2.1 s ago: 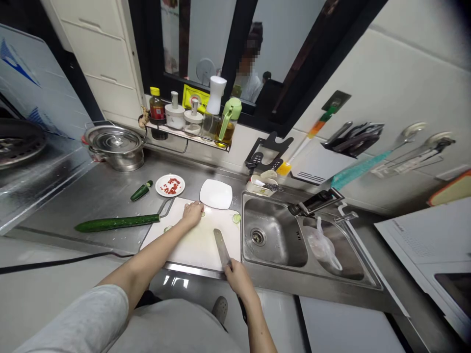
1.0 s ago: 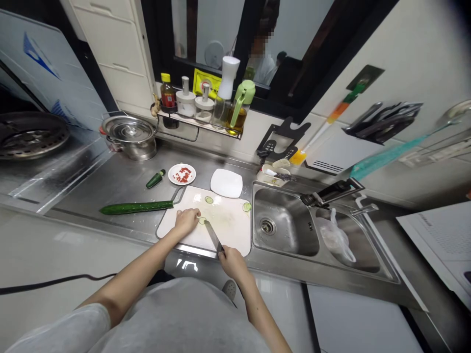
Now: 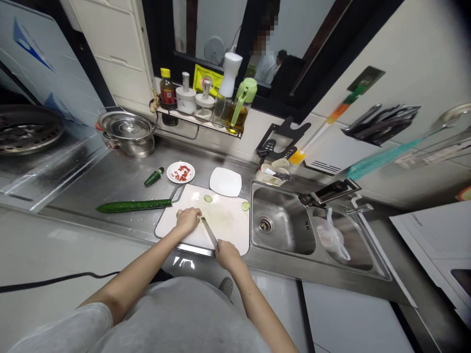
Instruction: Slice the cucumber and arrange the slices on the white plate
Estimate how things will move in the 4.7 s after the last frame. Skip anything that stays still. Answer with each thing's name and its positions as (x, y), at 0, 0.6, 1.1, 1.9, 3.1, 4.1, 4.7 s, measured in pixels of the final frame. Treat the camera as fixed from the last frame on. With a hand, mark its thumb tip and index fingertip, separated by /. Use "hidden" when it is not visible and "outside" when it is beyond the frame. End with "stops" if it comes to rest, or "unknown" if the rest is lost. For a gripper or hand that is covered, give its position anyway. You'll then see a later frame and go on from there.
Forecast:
kitchen knife with black handle: (211, 235) (211, 235) (216, 242) (219, 240) (230, 240) (217, 237) (211, 237)
thin cucumber slice: (201, 219) (201, 219) (202, 220) (182, 214) (179, 214) hidden hidden
thin cucumber slice: (208, 198) (208, 198) (208, 198) (208, 198) (209, 199) (201, 217) (202, 217)
left hand: (197, 218)/(200, 216) (197, 218)/(200, 216) (198, 217)/(201, 218) (178, 212)/(180, 212) (208, 198)/(207, 197) (194, 214)/(197, 212) (196, 216)/(200, 214)
right hand: (219, 248)/(216, 247) (219, 248)/(216, 246) (223, 256)/(221, 256) (225, 253)/(223, 254) (236, 252)/(233, 253) (223, 251)/(222, 251) (219, 250)/(216, 250)

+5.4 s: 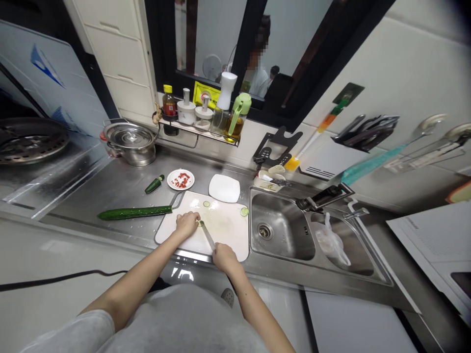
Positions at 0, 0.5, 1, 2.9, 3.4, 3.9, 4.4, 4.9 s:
kitchen knife with black handle: (209, 238) (208, 238) (212, 244) (226, 242) (222, 242) (218, 242) (214, 243) (210, 242)
thin cucumber slice: (200, 223) (200, 223) (201, 223) (183, 219) hidden hidden hidden hidden
thin cucumber slice: (206, 204) (206, 204) (206, 204) (206, 204) (206, 204) (209, 205) (199, 223) (199, 224)
left hand: (196, 222)/(199, 220) (196, 222)/(199, 220) (196, 222)/(199, 220) (182, 216)/(183, 217) (204, 203)/(205, 201) (208, 207)/(209, 206) (193, 221)/(196, 220) (194, 221)/(197, 221)
right hand: (218, 252)/(214, 251) (216, 251)/(214, 249) (220, 259)/(217, 258) (229, 252)/(227, 255) unknown

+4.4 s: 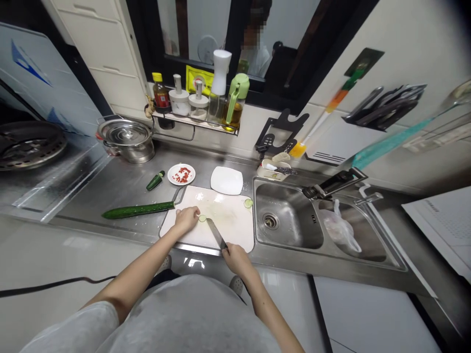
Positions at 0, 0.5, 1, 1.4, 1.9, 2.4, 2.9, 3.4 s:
kitchen knife with black handle: (218, 236) (214, 236) (214, 235) (212, 232) (212, 232) (215, 236) (231, 232) (234, 229)
thin cucumber slice: (202, 218) (203, 218) (202, 219) (202, 218) (202, 217) (204, 219) (200, 218) (185, 216)
left hand: (196, 216)/(199, 215) (198, 216)/(200, 215) (197, 216)/(200, 216) (198, 216)/(200, 216) (197, 216)/(201, 215) (199, 216)/(201, 216) (197, 217)/(200, 217) (181, 214)/(184, 213)
right hand: (226, 250)/(224, 251) (223, 249)/(221, 250) (222, 249)/(219, 248) (220, 247)/(217, 245) (219, 247)/(217, 244) (223, 251)/(221, 251) (234, 245)/(234, 246) (236, 241)/(236, 240)

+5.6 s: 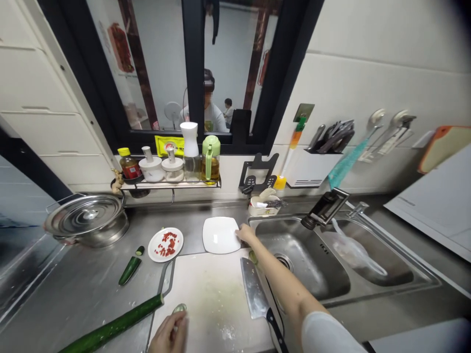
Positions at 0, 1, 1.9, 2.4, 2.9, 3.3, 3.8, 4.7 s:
white square plate: (222, 234) (222, 243) (217, 306) (216, 304) (215, 302) (215, 307) stops
thin cucumber slice: (180, 311) (180, 311) (180, 311) (180, 311) (177, 311) (179, 313) (190, 315) (219, 304)
left hand: (185, 318)/(184, 313) (190, 336)/(188, 328) (173, 320)/(170, 311) (174, 319)/(171, 313) (174, 314)/(170, 313) (174, 313)/(175, 312) (190, 312)/(188, 307) (216, 305)/(216, 288)
right hand: (237, 232)/(239, 230) (239, 248)/(238, 251) (238, 294)/(241, 305) (238, 298)/(238, 304) (237, 296)/(242, 291) (238, 296)/(242, 291) (238, 289)/(237, 286) (222, 299)/(222, 303)

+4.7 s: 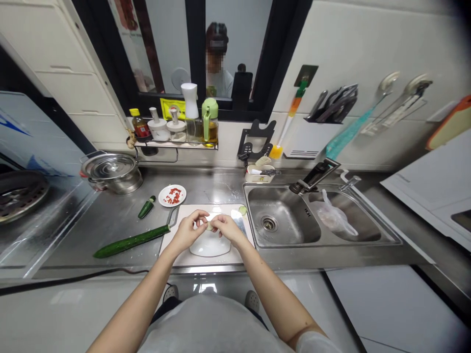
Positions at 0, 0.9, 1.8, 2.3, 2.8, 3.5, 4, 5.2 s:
left hand: (207, 224)/(208, 216) (205, 222)/(203, 216) (203, 226)/(203, 220) (208, 221)/(206, 215) (209, 216)/(208, 213) (208, 216)/(211, 214) (208, 217)/(210, 215) (200, 215)/(201, 212)

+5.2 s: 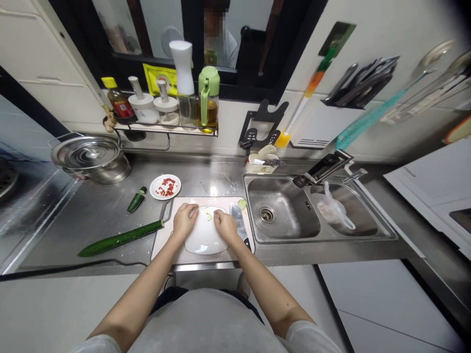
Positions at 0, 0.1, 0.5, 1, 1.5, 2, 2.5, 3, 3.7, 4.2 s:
thin cucumber slice: (174, 234) (174, 234) (174, 234) (175, 234) (182, 230) (193, 232) (196, 236) (198, 235) (197, 232) (199, 230)
left hand: (196, 210)/(198, 206) (191, 212)/(192, 208) (170, 231)/(171, 229) (171, 235)/(170, 235) (182, 228)/(180, 225) (193, 231)/(191, 227) (192, 233)/(193, 229) (192, 234)/(195, 226) (197, 230)/(195, 219) (197, 230)/(193, 222)
right hand: (217, 215)/(214, 213) (220, 216)/(218, 213) (228, 226)/(225, 225) (225, 230)/(221, 231) (210, 226)/(208, 223) (195, 228)/(198, 232) (198, 230)/(197, 232) (200, 231)/(197, 233) (202, 229)/(203, 234) (203, 227)/(201, 231)

